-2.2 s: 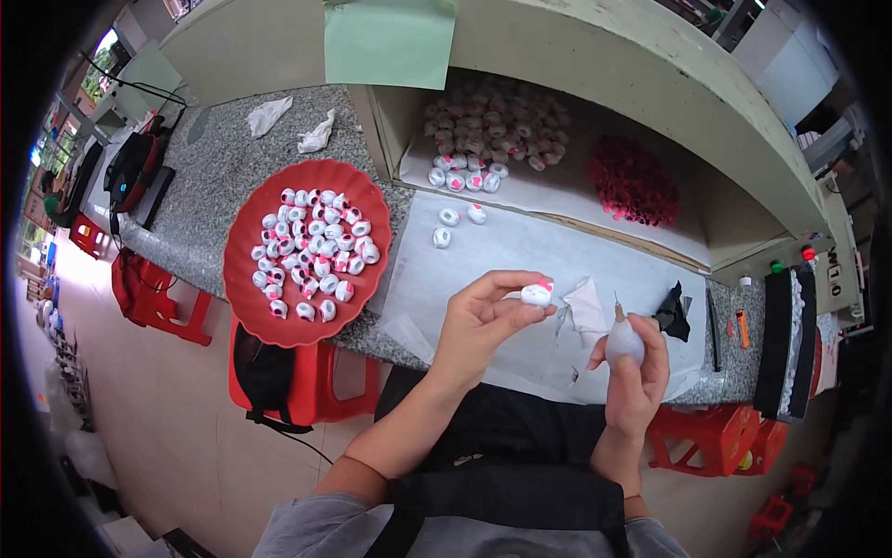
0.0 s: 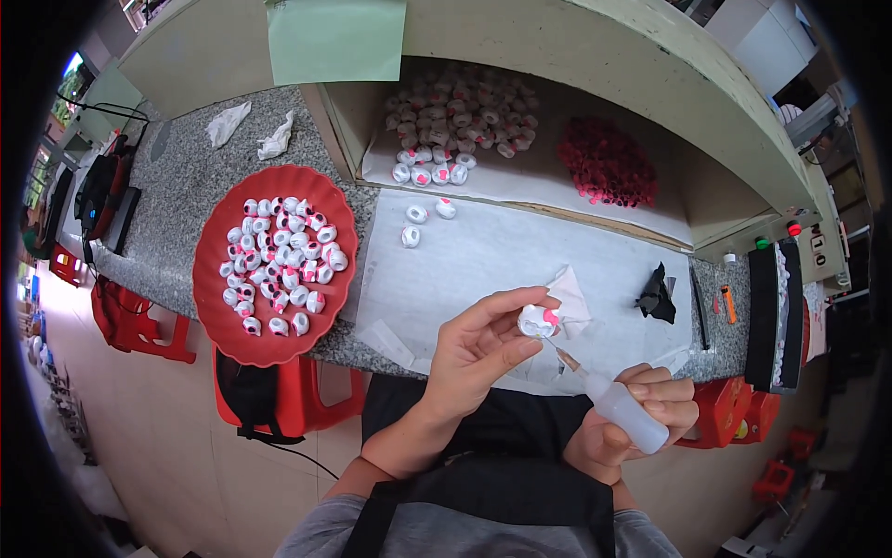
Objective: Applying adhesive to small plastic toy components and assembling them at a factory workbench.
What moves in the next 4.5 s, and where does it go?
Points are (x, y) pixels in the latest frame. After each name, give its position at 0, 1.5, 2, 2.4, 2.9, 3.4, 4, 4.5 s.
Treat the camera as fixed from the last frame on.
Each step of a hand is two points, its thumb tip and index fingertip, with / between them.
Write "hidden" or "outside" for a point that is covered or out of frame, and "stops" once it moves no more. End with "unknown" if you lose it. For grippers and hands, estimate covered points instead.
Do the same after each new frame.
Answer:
translucent glue bottle with needle tip: (627, 414) (606, 389) (614, 424) (611, 424) (612, 425) (613, 426) (618, 405) (630, 372)
orange lighter: (729, 304) (721, 290) (654, 408) (648, 408) (648, 410) (701, 354) (737, 304) (728, 291)
right hand: (602, 437)/(650, 403) (726, 305)/(731, 290) (666, 406)/(646, 396) (663, 404)/(634, 411) (667, 408)/(634, 410) unknown

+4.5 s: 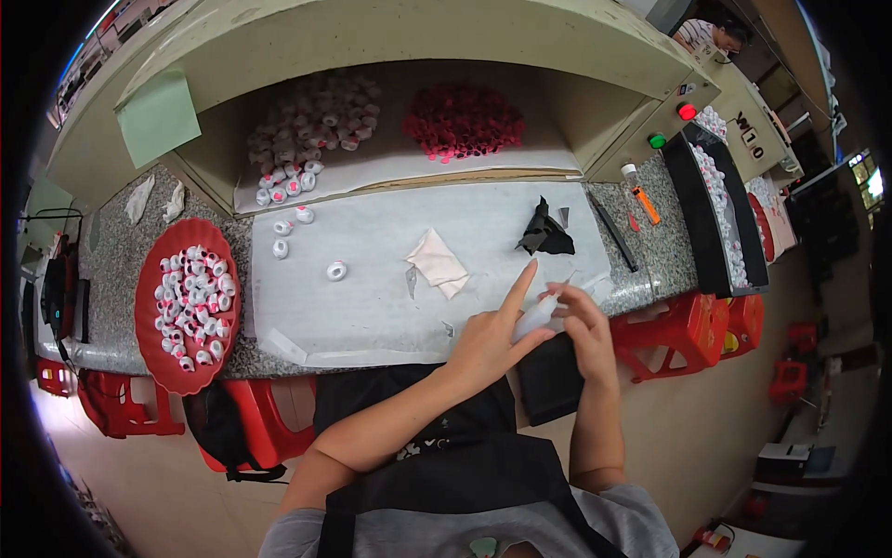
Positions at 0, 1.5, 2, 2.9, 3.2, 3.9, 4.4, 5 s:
translucent glue bottle with needle tip: (535, 318) (546, 309) (546, 321) (452, 304) (456, 289) (471, 397) (460, 360) (448, 363)
white and pink toy head: (336, 271) (336, 271) (336, 271) (355, 283) (344, 286) (342, 304) (351, 303) (353, 304)
black cloth scrap: (544, 233) (565, 252) (526, 226) (454, 231) stops
left hand: (546, 338)/(528, 269) (546, 256)/(547, 252) (514, 253)/(503, 243) (368, 298)/(357, 259) (352, 304)/(344, 265) (353, 326)/(337, 287) (364, 328)/(345, 286) (365, 327)/(348, 283)
right hand: (569, 312)/(561, 284) (560, 307)/(551, 273) (561, 317)/(552, 279) (453, 315)/(455, 272) (454, 301)/(471, 266) (465, 416)/(488, 361) (435, 381)/(484, 343) (417, 389)/(472, 353)

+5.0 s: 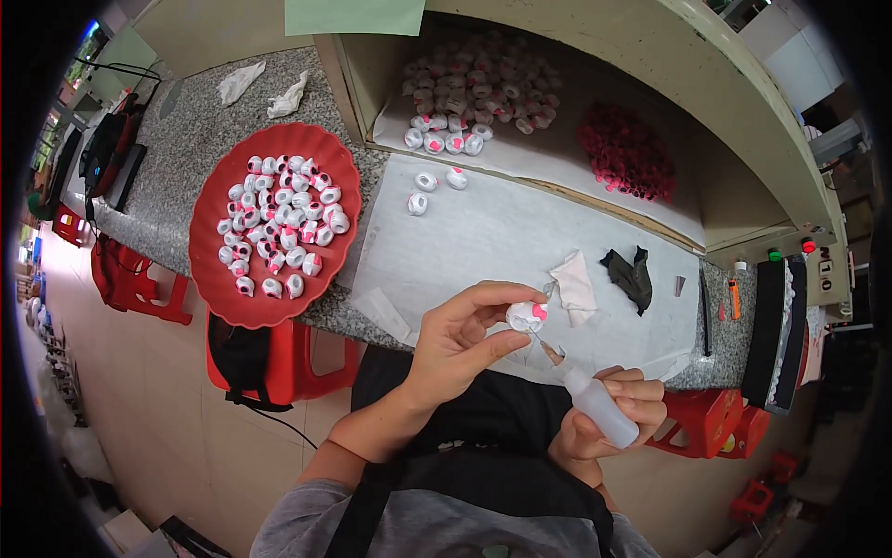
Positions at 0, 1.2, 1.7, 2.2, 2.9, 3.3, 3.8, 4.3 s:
translucent glue bottle with needle tip: (602, 407) (603, 410) (599, 410) (594, 411) (600, 407) (617, 398) (622, 188) (609, 216)
white and pink toy head: (527, 317) (532, 318) (532, 319) (535, 320) (528, 310) (524, 304) (478, 270) (477, 266)
left hand: (524, 343)/(527, 292) (529, 343)/(533, 292) (529, 344)/(537, 300) (529, 345)/(543, 305) unknown
right hand: (568, 425)/(622, 403) (568, 421)/(621, 407) (565, 426)/(617, 404) (558, 428)/(612, 405) (569, 425)/(618, 402) (586, 403)/(632, 391) (617, 190)/(619, 171) (611, 216)/(608, 200)

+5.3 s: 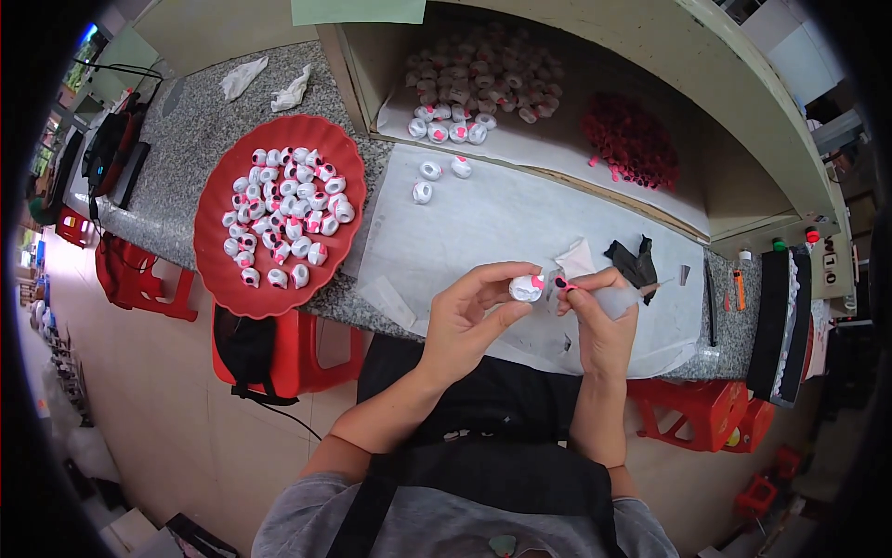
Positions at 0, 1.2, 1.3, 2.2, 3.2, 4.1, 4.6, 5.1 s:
translucent glue bottle with needle tip: (616, 300) (586, 329) (586, 329) (590, 332) (591, 332) (585, 324) stops
white and pink toy head: (525, 287) (541, 318) (540, 319) (544, 324) (545, 315) (538, 311) stops
small pink and black plastic part: (563, 283) (544, 328) (544, 328) hidden hidden hidden hidden hidden
left hand: (525, 311)/(526, 267) (529, 334)/(542, 302) (529, 334)/(543, 303) (529, 340)/(543, 309) (532, 332)/(545, 298) (524, 327)/(537, 295) (521, 321)/(531, 289) (522, 320)/(532, 289)
right hand: (567, 294)/(575, 285) (533, 337)/(543, 293) (533, 337)/(543, 295) (539, 338)/(545, 303) (544, 329)/(547, 293) (542, 325)/(539, 291) (536, 326)/(536, 286) (532, 324)/(539, 286)

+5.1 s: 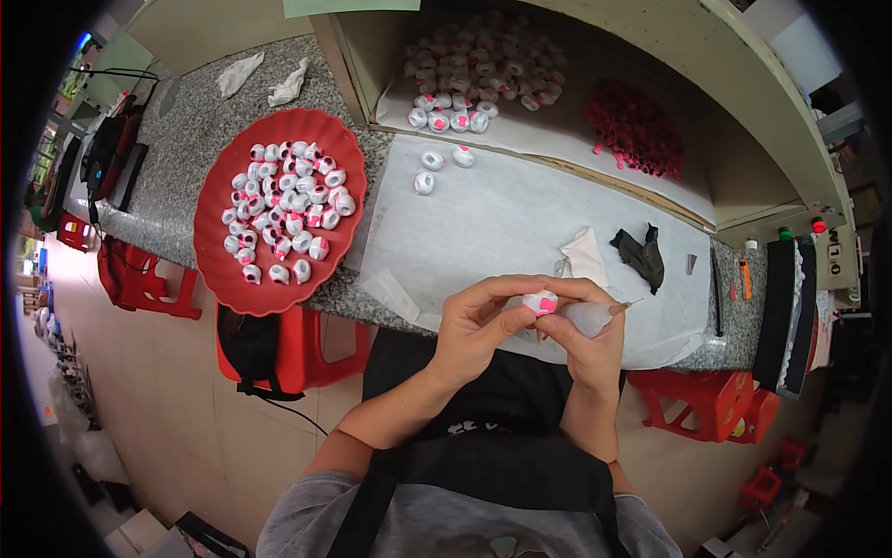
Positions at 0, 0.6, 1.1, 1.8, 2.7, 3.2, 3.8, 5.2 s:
translucent glue bottle with needle tip: (590, 318) (588, 327) (590, 318) (610, 325) (638, 386) (635, 386) (640, 389) (626, 391)
white and pink toy head: (464, 156) (464, 156) (464, 156) (470, 158) (542, 303) (545, 306) stops
left hand: (528, 316)/(537, 284) (530, 331)/(543, 303) (253, 263)/(235, 234) (469, 162)/(477, 153) (540, 326)/(540, 278) (543, 328)/(545, 282) (544, 331)/(548, 283) (540, 331)/(556, 297)
right hand: (538, 319)/(544, 281) (544, 332)/(552, 298) (560, 320)/(581, 258) (605, 340)/(614, 304) (620, 419)/(659, 370) (613, 416)/(653, 370) (622, 412)/(660, 376) (596, 413)/(643, 383)

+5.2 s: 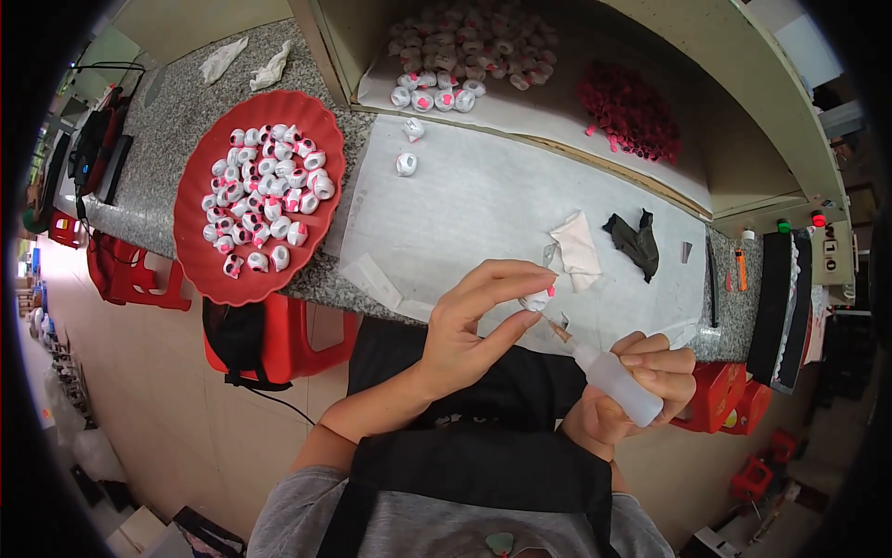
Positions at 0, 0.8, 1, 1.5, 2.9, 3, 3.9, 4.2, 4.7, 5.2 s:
translucent glue bottle with needle tip: (620, 385) (602, 135) (605, 138) (598, 301) (588, 321) (586, 323) (585, 326) (584, 328) (585, 334) (563, 307)
white and pink toy head: (537, 297) (480, 249) (485, 246) (519, 275) (538, 312) (535, 315) (535, 315) (535, 317) (538, 330) (414, 261)
small pink and black plastic part: hidden hidden hidden (535, 301) (544, 319) (541, 323) (541, 320) (541, 323) (544, 337) hidden
left hand: (529, 318)/(545, 281) (485, 274)/(476, 218) (491, 273)/(483, 220) (510, 297)/(518, 255) (522, 329)/(533, 299) (521, 330)/(532, 304) (515, 334)/(529, 296) (515, 336)/(531, 302) (523, 353)/(528, 325) (413, 286)/(411, 260)
right hand: (588, 409)/(638, 377) (594, 136)/(604, 127) (597, 140)/(602, 130) (547, 305)/(556, 293) (534, 326)/(549, 296) (530, 330)/(546, 300) (533, 329)/(541, 290) (535, 334)/(540, 293) (537, 347)/(546, 311) (519, 315)/(538, 252)

